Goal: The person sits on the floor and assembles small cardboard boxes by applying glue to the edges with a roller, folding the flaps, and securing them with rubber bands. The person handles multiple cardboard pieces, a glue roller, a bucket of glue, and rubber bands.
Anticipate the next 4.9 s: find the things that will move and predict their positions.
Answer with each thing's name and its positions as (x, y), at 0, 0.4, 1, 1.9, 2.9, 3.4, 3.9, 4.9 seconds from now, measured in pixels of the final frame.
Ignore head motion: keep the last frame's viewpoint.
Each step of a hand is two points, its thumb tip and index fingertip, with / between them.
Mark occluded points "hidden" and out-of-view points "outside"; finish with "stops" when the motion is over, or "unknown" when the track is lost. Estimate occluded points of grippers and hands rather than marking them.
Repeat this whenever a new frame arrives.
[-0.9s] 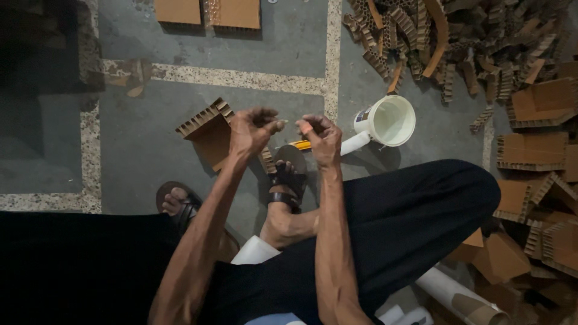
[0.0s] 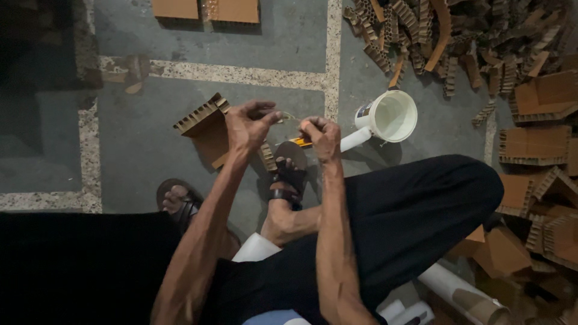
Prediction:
left hand: (278, 115)/(272, 105) (273, 111)/(270, 104) (281, 114)/(273, 106) (286, 124)/(285, 97) (286, 123)/(290, 118) (285, 122)/(289, 116) (277, 114)/(278, 105) (287, 116)/(287, 115)
right hand: (305, 123)/(301, 125) (299, 127)/(295, 130) (289, 122)/(290, 115) (307, 118)/(300, 119) (308, 123)/(307, 114) (306, 119)/(303, 117) (317, 120)/(313, 120) (306, 128)/(306, 120)

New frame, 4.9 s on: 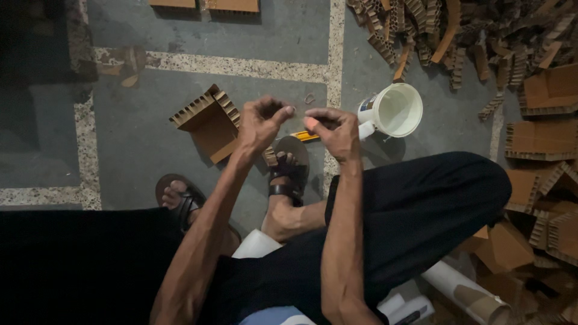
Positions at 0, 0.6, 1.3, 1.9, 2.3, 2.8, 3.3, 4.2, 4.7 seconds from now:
folded honeycomb cardboard corner box: (208, 124) (208, 124) (208, 124) (222, 132) (219, 128) (230, 120) (233, 123) (216, 111) (168, 102)
thin yellowish rubber band: (297, 113) (290, 107) (214, 135) (218, 136) (221, 128) hidden hidden (194, 115) (169, 105)
left hand: (290, 109)/(290, 107) (291, 109)/(291, 107) (171, 130)/(164, 106) (189, 135)/(197, 119) (179, 130)/(147, 116) (241, 117)/(177, 79) (243, 118)/(201, 84) (254, 139)/(233, 117) (117, 112)/(126, 98)
right hand: (309, 121)/(309, 113) (297, 111)/(298, 104) (257, 127)/(239, 100) (241, 138)/(225, 96) (238, 135)/(233, 106) (250, 148)/(247, 119) (247, 153)/(255, 135) (236, 143)/(244, 138) (273, 114)/(277, 111)

